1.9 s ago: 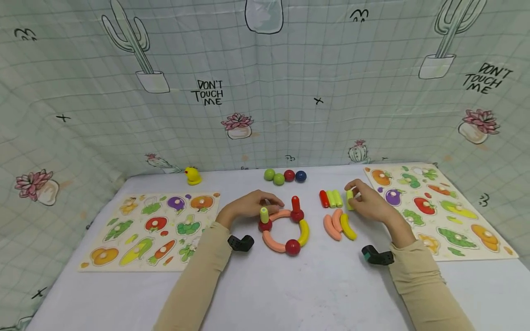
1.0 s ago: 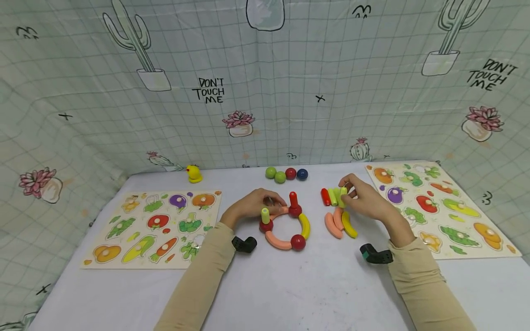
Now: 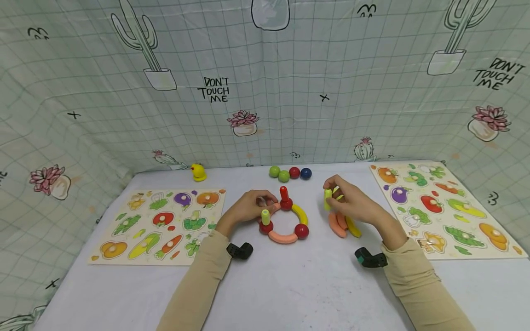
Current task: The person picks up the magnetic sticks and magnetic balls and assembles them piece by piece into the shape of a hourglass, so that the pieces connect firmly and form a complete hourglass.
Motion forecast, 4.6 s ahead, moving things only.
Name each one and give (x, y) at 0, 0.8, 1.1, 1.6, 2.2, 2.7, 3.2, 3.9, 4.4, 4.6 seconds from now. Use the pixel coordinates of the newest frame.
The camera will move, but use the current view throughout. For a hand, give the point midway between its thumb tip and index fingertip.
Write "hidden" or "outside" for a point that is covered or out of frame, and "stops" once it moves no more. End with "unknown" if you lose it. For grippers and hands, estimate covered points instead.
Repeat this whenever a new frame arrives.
light green magnetic stick: (328, 199) (307, 208) (301, 212) stops
right hand: (326, 194) (307, 204) (302, 209) (300, 212) (318, 187) (318, 174) (306, 172) (308, 170) (312, 176) (311, 179)

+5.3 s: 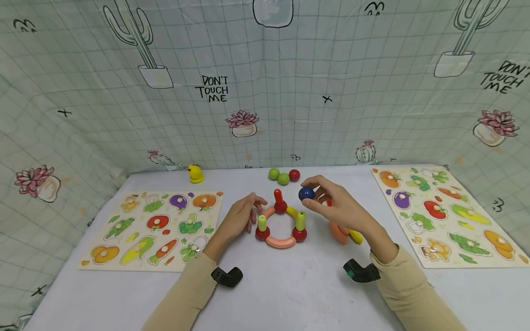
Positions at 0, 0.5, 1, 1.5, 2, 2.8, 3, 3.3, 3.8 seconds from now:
light green magnetic stick: (301, 221) (301, 221) (301, 222) (298, 221) (292, 224) stops
dark blue magnetic ball: (306, 194) (303, 206) (303, 207) (297, 206) (285, 210) (280, 211) stops
left hand: (265, 199) (264, 220) (268, 222) (271, 220) stops
right hand: (304, 194) (302, 208) (302, 222) (297, 224) (293, 229) (290, 230) (297, 229) (298, 214) (280, 201)

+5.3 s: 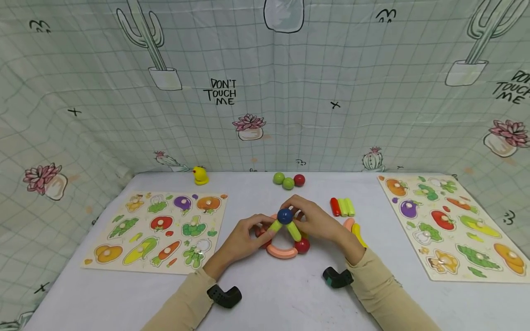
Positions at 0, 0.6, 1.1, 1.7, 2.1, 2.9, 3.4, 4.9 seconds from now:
light green magnetic stick: (349, 206) (349, 206) (349, 206) (349, 206) (349, 206) (349, 206) (349, 206) (340, 189)
left hand: (278, 227) (277, 228) (278, 228) (278, 227) (278, 227) (278, 228) (279, 228) (280, 209)
right hand: (286, 216) (286, 216) (286, 215) (286, 215) (292, 211) (319, 196) (344, 196) (339, 183)

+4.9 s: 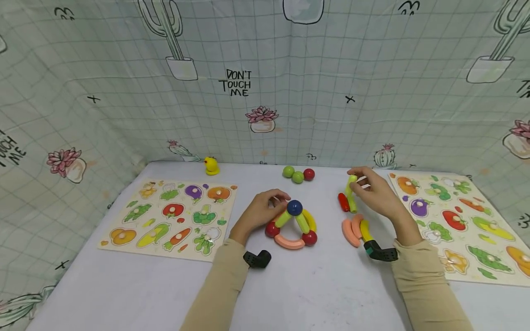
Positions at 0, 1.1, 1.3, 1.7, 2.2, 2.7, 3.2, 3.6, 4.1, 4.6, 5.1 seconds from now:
magnetic ring assembly with red balls and sticks: (291, 226) (293, 225) (297, 222) stops
light green magnetic stick: (302, 223) (304, 221) (307, 218) (310, 216) (310, 216) (310, 216) (310, 216) (313, 210) (314, 206) (311, 204) hidden
dark blue magnetic ball: (294, 208) (296, 206) (298, 203) (300, 201) stops
light green magnetic stick: (351, 184) (321, 184) (318, 184) (316, 183) (315, 184) (312, 187) (311, 187) (309, 183) (305, 180) (300, 180) (299, 184)
right hand: (349, 179) (322, 179) (320, 178) (319, 178) (318, 179) (318, 180) (338, 170) (334, 178) (340, 186) (344, 188) (347, 193)

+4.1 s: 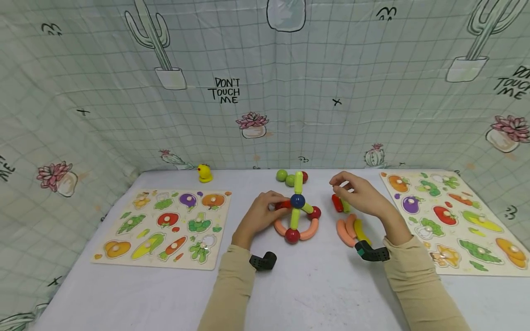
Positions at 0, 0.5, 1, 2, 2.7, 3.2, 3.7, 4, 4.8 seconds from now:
light green magnetic stick: (345, 204) (345, 204) (345, 204) (345, 193) (330, 184) (319, 183) (312, 182) (307, 184) (304, 187)
right hand: (332, 187) (337, 189) (340, 193) (344, 186) (331, 176) (320, 175) (315, 174) (310, 177) (301, 190)

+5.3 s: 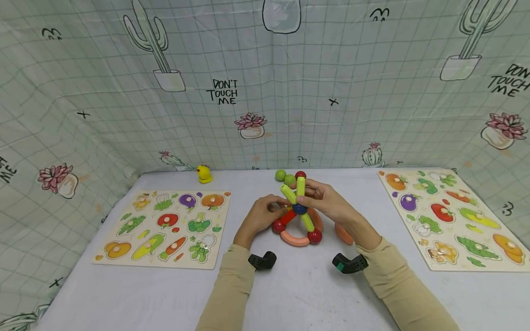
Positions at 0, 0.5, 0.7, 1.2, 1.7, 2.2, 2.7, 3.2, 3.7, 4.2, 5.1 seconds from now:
red magnetic ball: (301, 175) (301, 175) (301, 175) (301, 175) (301, 175) (301, 175) (302, 175) (302, 173) (302, 163) (295, 159) (280, 169)
left hand: (290, 207) (293, 194) (303, 195) (308, 201) (304, 203) stops
right hand: (296, 191) (299, 186) (301, 188) (311, 180) (304, 176) (300, 171) (299, 178) (299, 175) (298, 167) (291, 163) (278, 174)

